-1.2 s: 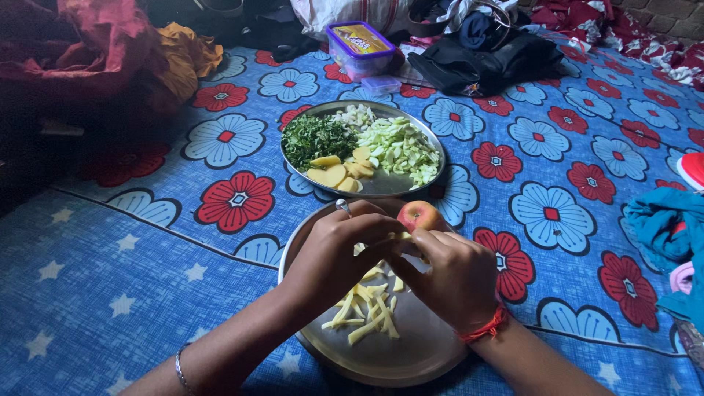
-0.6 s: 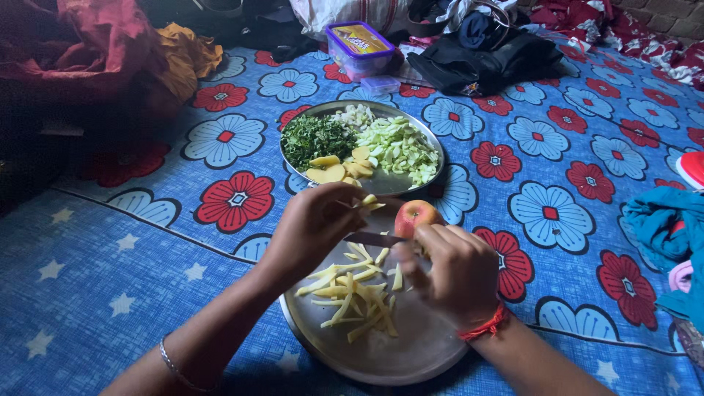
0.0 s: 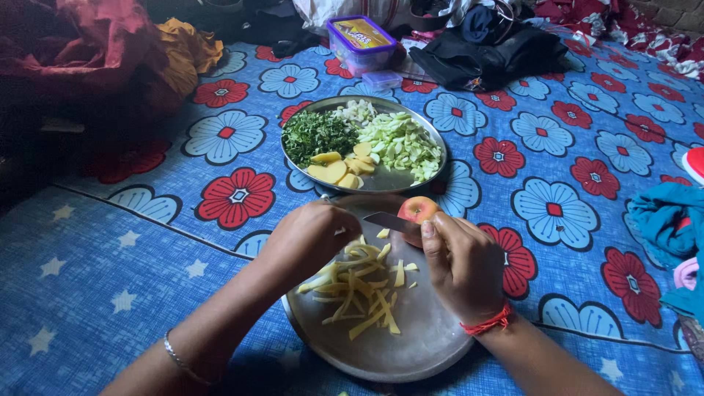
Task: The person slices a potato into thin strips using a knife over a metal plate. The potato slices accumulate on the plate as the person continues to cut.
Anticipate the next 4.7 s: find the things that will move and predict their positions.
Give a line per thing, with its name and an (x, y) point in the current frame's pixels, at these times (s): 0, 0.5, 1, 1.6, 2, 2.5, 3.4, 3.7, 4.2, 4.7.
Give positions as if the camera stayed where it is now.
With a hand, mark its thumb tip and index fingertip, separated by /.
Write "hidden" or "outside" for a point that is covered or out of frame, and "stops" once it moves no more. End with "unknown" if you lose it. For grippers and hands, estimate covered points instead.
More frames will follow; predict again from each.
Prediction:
small kitchen knife: (405, 225) (406, 225) (407, 217) (408, 217) (401, 218) (407, 212) (412, 210) (408, 221) stops
narrow potato slice: hidden hidden (383, 226) (383, 233) (382, 226) (388, 223) (392, 235) (386, 237) (393, 248) (390, 244)
left hand: (347, 237)/(351, 236) (351, 242)/(351, 239) (377, 236)/(379, 232) (383, 240)/(385, 251) (386, 235)/(377, 229) (392, 233)/(395, 230) (385, 232)/(400, 229) (383, 231)/(395, 229) (392, 241)/(404, 236) (386, 232)/(394, 237)
right hand: (425, 222)/(431, 232) (423, 219)/(429, 233) (391, 241)/(410, 211) (392, 240)/(412, 211) (374, 264)/(411, 210) (390, 242)/(413, 208) (398, 238)/(414, 209) (386, 264)/(409, 212) (379, 286)/(408, 213) (384, 271)/(409, 215)

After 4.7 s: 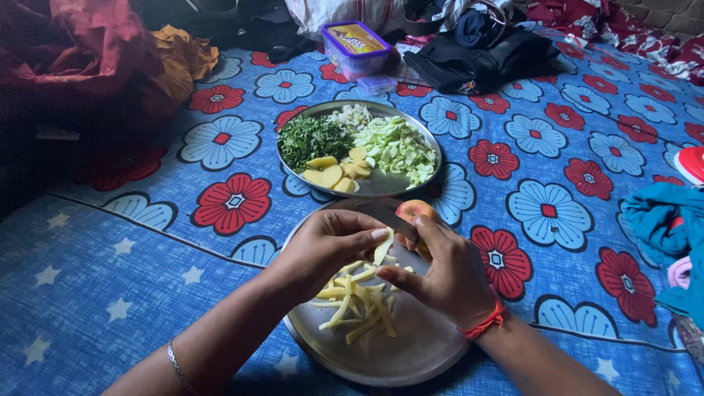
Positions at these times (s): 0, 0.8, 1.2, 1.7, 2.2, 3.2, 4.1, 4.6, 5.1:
small kitchen knife: (399, 224) (385, 239) (377, 261) (371, 269) (386, 242) (406, 206) (391, 226) (386, 236) (385, 237)
narrow potato slice: (383, 246) (393, 239) (386, 231) hidden hidden hidden hidden hidden hidden
round potato slice: (321, 162) (321, 162) (321, 162) (321, 162) (328, 157) (365, 206) (371, 248) stops
left hand: (379, 234)/(388, 239) (381, 245)/(393, 230) (380, 226)/(388, 223) (349, 245)/(352, 241) (324, 160)/(327, 147) (352, 202)/(359, 190) (367, 240)/(379, 240) (371, 245)/(375, 235) (367, 255)/(375, 241)
right hand: (377, 273)/(402, 217) (374, 271)/(398, 245) (372, 276)/(395, 257) (381, 263)/(414, 263) (379, 254)/(411, 251) (389, 232)/(411, 199) (368, 274)/(398, 232) (376, 267)/(400, 254) (373, 279)/(398, 252)

